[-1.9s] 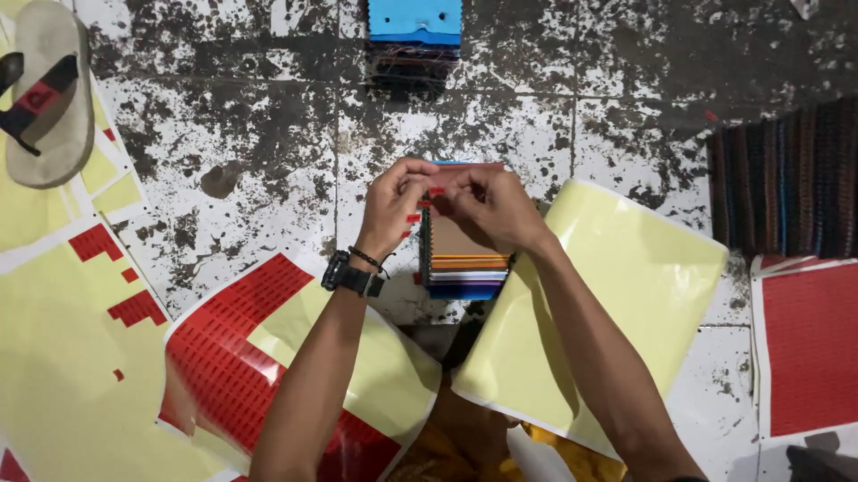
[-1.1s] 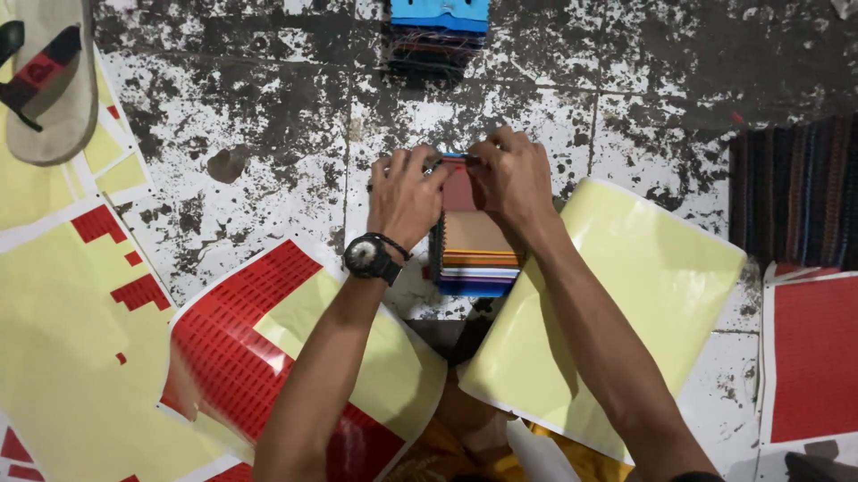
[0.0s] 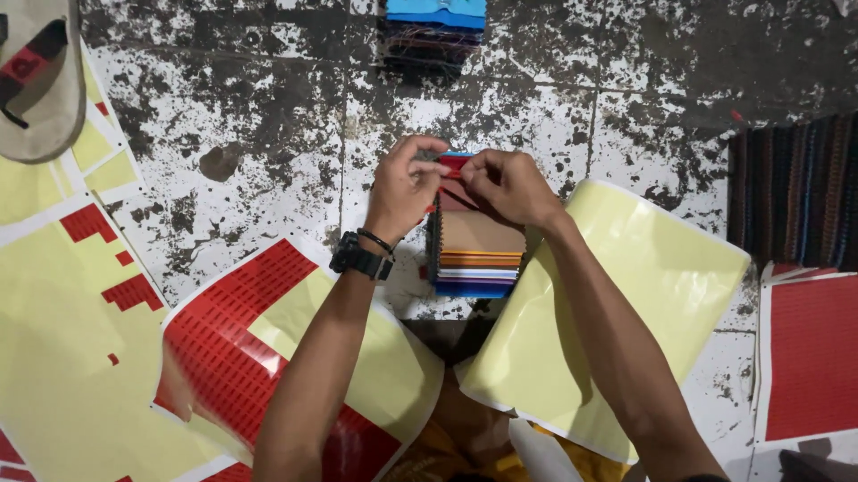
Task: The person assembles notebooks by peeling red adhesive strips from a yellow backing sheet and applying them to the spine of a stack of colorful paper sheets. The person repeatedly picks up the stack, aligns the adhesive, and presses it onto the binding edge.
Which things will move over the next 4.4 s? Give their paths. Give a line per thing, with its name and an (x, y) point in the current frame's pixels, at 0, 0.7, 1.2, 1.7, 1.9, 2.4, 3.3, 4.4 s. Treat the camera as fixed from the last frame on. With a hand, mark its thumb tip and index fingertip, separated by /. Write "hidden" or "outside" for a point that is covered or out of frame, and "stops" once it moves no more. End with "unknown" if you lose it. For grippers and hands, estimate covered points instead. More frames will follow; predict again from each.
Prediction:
small red adhesive strip: hidden hidden hidden (432, 198) (434, 201) (428, 194) (418, 182) hidden
small red adhesive strip: hidden hidden hidden (426, 213) (427, 215) (422, 210) (413, 200) hidden
left hand: (430, 175)/(445, 147) (429, 176)/(441, 176) (406, 170)/(418, 129) (429, 171)/(437, 134) (429, 170)/(437, 135) (422, 178)/(436, 170) (426, 142)/(441, 140) (433, 168)/(449, 166)
right hand: (466, 180)/(460, 176) (470, 174)/(468, 153) (467, 194)/(467, 190) (457, 184)/(454, 180) (457, 186)/(453, 184) (461, 175)/(462, 174) (462, 207)/(467, 191) (464, 179)/(461, 175)

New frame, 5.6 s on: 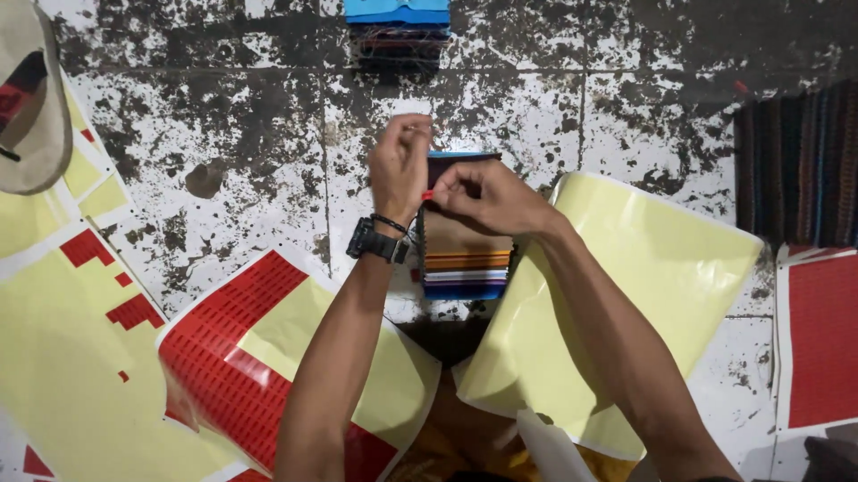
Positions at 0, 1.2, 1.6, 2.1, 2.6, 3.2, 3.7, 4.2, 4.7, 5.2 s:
yellow backing sheet: (611, 312) (611, 312) (611, 312) (611, 312) (611, 312) (611, 312) (611, 312) (598, 313) (591, 312) (590, 309)
small red adhesive strip: (428, 195) (431, 167) hidden hidden hidden hidden hidden hidden hidden hidden
left hand: (421, 130)/(431, 120) (399, 176)/(418, 156) (424, 158)/(443, 157) (420, 176)/(433, 147) (436, 192)/(433, 168) (463, 226)/(471, 193) (458, 252)/(497, 226) (462, 262)/(462, 247) (467, 261)/(466, 248) (508, 289)/(512, 273)
right hand: (435, 205)/(431, 203) (454, 160)/(454, 166) (466, 208)/(452, 164) (461, 168)/(455, 156) (473, 244)/(462, 237) (418, 330)/(455, 261) (437, 325)/(469, 269) (651, 387)/(659, 387) (649, 396)/(649, 379) (635, 388)/(638, 378)

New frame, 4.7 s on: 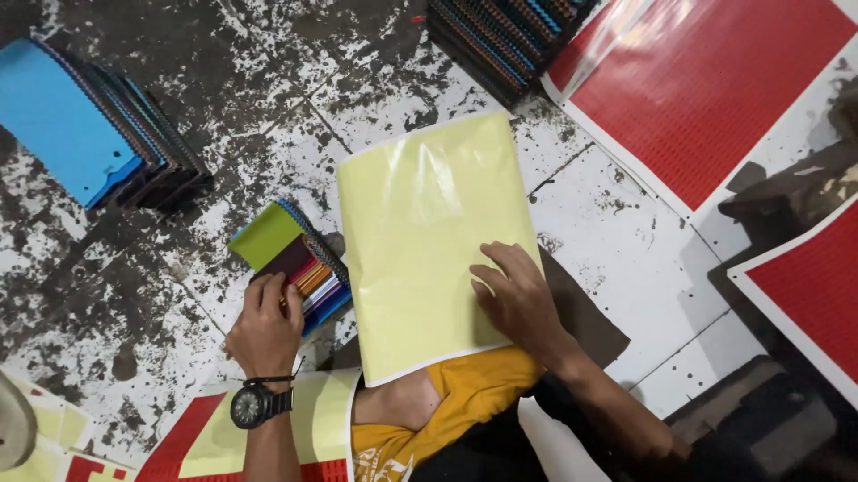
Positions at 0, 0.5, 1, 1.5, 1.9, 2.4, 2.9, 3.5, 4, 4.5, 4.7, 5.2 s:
stack of colorful swatch sheets: (292, 265) (283, 263) (274, 267) stops
yellow backing sheet: (440, 248) (443, 246) (424, 298) (406, 319) (407, 317) (407, 321) (407, 316) (409, 317) (414, 320) (419, 318) (420, 317) (430, 289)
small red adhesive strip: hidden hidden (506, 194) (506, 194) (506, 192) (489, 195) (486, 179) (487, 163) (479, 167) (473, 179) (469, 183) (324, 212)
small red adhesive strip: hidden hidden (504, 186) (504, 186) (504, 186) (504, 186) (504, 186) (495, 187) (490, 196) (484, 207) (477, 212) (362, 233)
small red adhesive strip: hidden hidden (502, 179) (502, 179) (502, 179) (502, 179) (502, 179) hidden hidden hidden hidden (394, 235)
left hand: (288, 287)/(283, 278) (318, 286)/(311, 273) (495, 227)/(491, 201) (475, 237)/(480, 227) (479, 233)/(477, 212) (474, 227)/(474, 210) (482, 223)/(470, 195) (479, 212)/(468, 175) (478, 218)/(463, 180) (480, 223)/(462, 190) (478, 227)/(464, 192) (420, 230)/(386, 198)
right hand: (472, 283)/(470, 270) (468, 284)/(465, 274) (515, 257)/(512, 257) (490, 224)/(495, 218) (490, 218)/(495, 218) (485, 215)/(493, 210) (486, 229)/(485, 217) (485, 209)/(492, 207) (483, 203)/(487, 199) (486, 202)/(489, 195) (487, 202)/(493, 197) (437, 240)/(432, 211)

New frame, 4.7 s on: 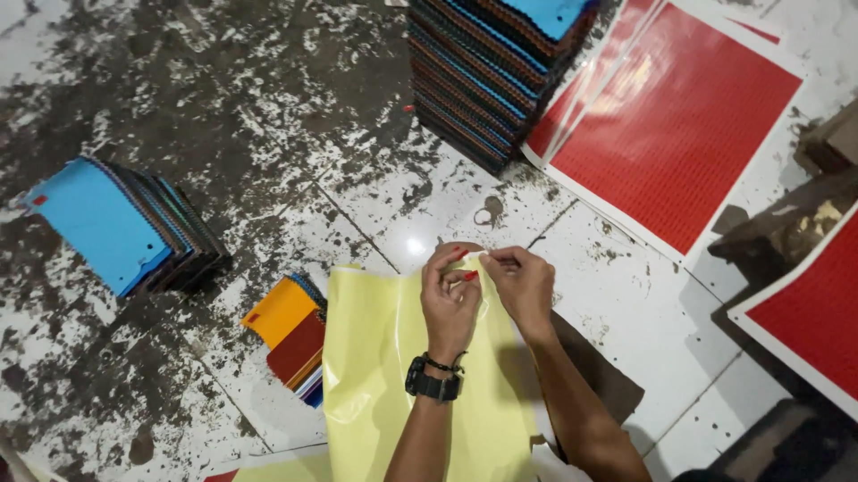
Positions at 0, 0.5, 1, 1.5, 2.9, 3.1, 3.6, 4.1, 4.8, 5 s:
stack of colorful swatch sheets: (290, 337) (290, 337) (290, 337) (316, 326) (313, 327) (304, 331) (315, 325) stops
yellow backing sheet: (432, 375) (437, 347) (450, 301) stops
small red adhesive strip: (460, 252) (335, 287) (120, 386) hidden hidden hidden hidden hidden hidden (166, 356)
small red adhesive strip: (469, 276) (369, 302) (146, 382) (165, 351) hidden hidden hidden hidden hidden hidden
left hand: (477, 285)/(461, 254) (423, 293)/(390, 265) (183, 351)/(208, 334) (224, 326)/(223, 317) (276, 336)/(227, 314) (259, 335)/(215, 316) (276, 333)/(226, 316) (280, 335)/(230, 318) (277, 334)/(231, 320) (260, 330)/(224, 321)
right hand: (484, 260)/(490, 256) (440, 300)/(433, 273) (327, 291)/(313, 280) (279, 292)/(276, 294) (265, 301)/(271, 300) (271, 311)/(268, 310) (275, 294)/(276, 295) (275, 292)/(278, 290) (279, 287)/(284, 286) (282, 293)/(287, 296)

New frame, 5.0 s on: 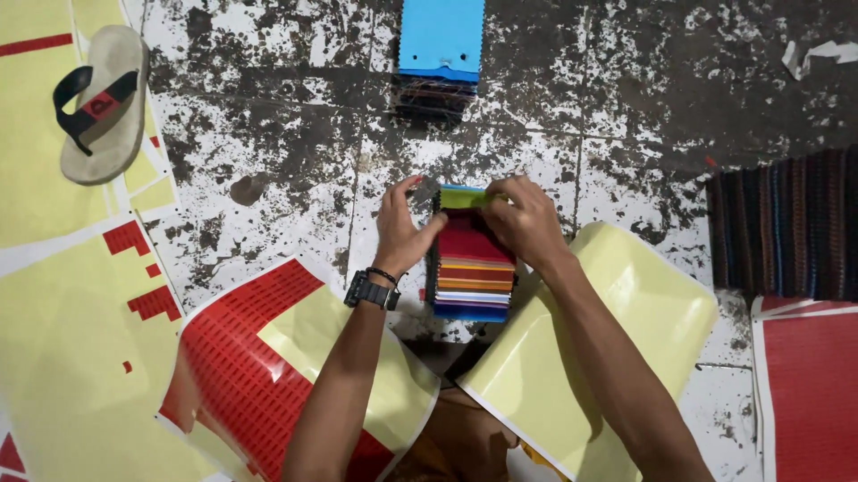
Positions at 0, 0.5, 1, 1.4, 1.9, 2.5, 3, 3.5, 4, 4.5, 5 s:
small red adhesive strip: (417, 181) (429, 187) (433, 189) (433, 193) (432, 182) hidden hidden (442, 181) hidden hidden hidden
small red adhesive strip: hidden hidden hidden hidden hidden hidden hidden (445, 212) (450, 201) stops
left hand: (445, 217)/(419, 177) (450, 237)/(430, 185) (448, 236)/(435, 190) (442, 237)/(436, 194) (438, 230)/(449, 213) (421, 210)/(433, 198) (430, 212)/(444, 204) (423, 215)/(437, 180) (422, 206)/(437, 184) (425, 211)/(439, 202) (408, 205)/(414, 174)
right hand: (485, 206)/(488, 213) (479, 249)/(476, 243) (465, 261)/(471, 257) (469, 231)/(474, 234) (465, 221)/(461, 223) (461, 203)/(461, 208) (469, 206)/(470, 197) (467, 224)/(464, 215) (457, 203)/(456, 203) (456, 213)/(458, 209) (459, 207)/(468, 190)

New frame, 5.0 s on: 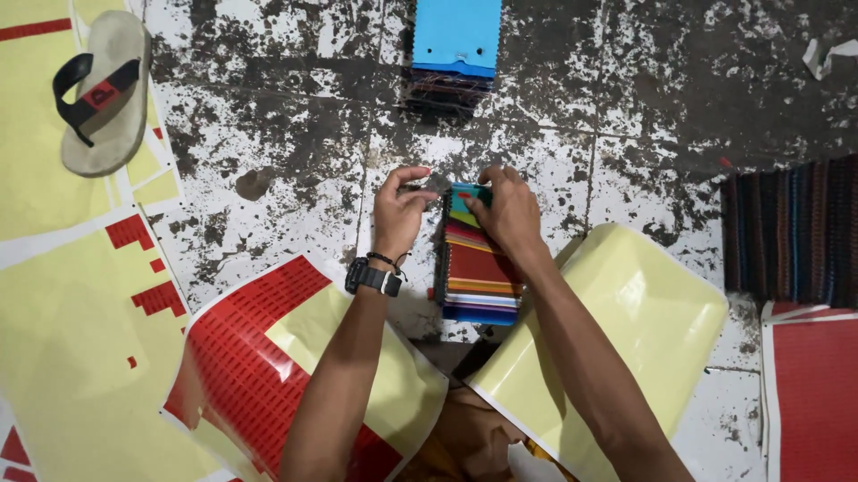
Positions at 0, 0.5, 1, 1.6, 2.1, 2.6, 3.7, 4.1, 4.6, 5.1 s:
small red adhesive strip: hidden (430, 176) (441, 189) (441, 193) (445, 191) (449, 188) (482, 169) (480, 170) (478, 171) hidden
left hand: (419, 203)/(426, 171) (421, 205)/(425, 171) (430, 207)/(435, 175) (434, 208)/(445, 189) (461, 213)/(463, 212) (450, 201)/(455, 204) (464, 210)/(470, 213) (457, 195)/(458, 200) (446, 200)/(447, 193) (449, 205)/(448, 210)
right hand: (470, 205)/(480, 188) (478, 198)/(482, 204) (470, 228)/(472, 225) (473, 217)/(471, 213) (469, 227)/(473, 205) (476, 226)/(474, 219) (473, 200)/(487, 174) (490, 192)/(496, 182) (473, 203)/(484, 174) (474, 205)/(483, 178)

